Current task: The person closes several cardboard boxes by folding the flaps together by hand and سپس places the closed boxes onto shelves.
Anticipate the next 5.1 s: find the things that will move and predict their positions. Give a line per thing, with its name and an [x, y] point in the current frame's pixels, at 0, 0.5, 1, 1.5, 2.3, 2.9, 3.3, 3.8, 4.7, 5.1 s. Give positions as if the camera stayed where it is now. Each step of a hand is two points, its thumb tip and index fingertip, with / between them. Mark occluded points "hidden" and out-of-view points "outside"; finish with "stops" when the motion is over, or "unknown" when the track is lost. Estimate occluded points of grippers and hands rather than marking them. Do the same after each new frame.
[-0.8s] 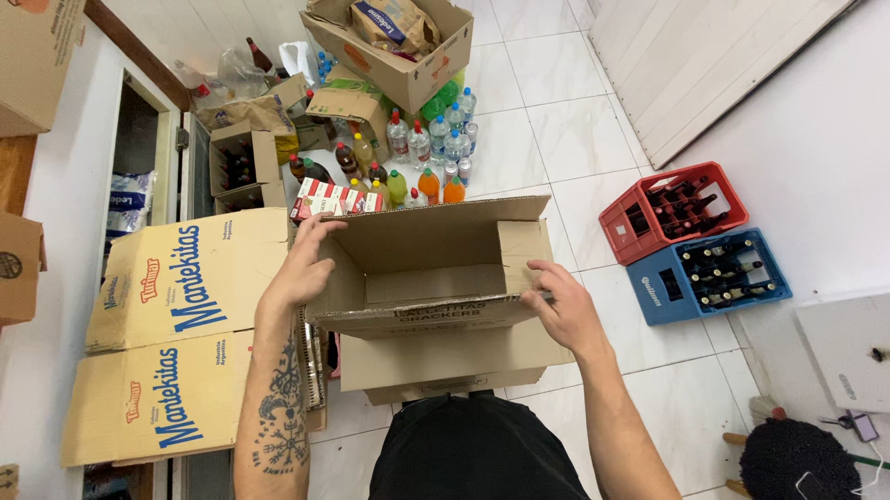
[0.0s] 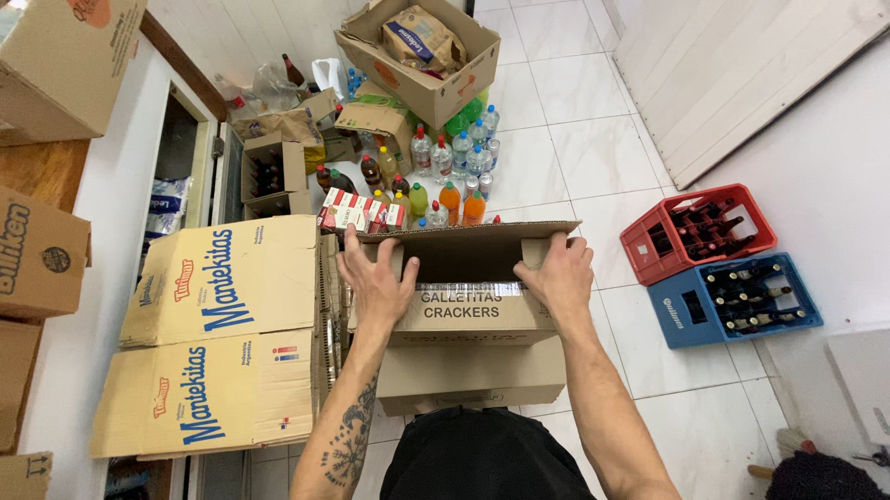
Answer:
Galletitas Crackers cardboard box: [462, 285] [463, 289] [467, 290] [465, 286] [470, 291] [474, 300] [473, 313] [434, 370] outside outside
left hand: [413, 259]/[397, 244] [426, 264]/[426, 254] [433, 277]/[424, 273] [493, 272]/[454, 240] [404, 275]/[370, 242] [336, 336]/[357, 311] [354, 356]/[344, 348] [359, 466]/[299, 458] outside outside
right hand: [521, 267]/[554, 248] [561, 264]/[568, 254] [574, 269]/[583, 254] [553, 269]/[567, 254] [530, 272]/[572, 237] [567, 251]/[543, 249] [540, 244]/[516, 241] [486, 256]/[454, 252] outside/[282, 487] outside/[300, 426]

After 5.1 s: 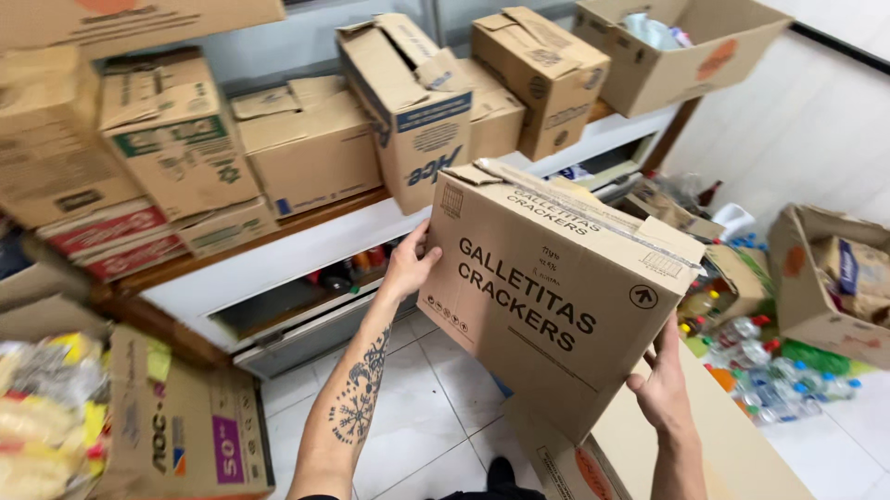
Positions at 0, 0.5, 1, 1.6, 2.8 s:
Galletitas Crackers cardboard box: [553, 289] [644, 210] [651, 83] [506, 6] [479, 11]
left hand: [439, 249]/[427, 217] [507, 170]/[499, 135] [517, 38]/[525, 7] outside [464, 1]/outside
right hand: [639, 378]/[670, 295] [679, 313]/[725, 253] [648, 203]/[729, 142] [504, 98]/[574, 46] [524, 177]/[532, 157]

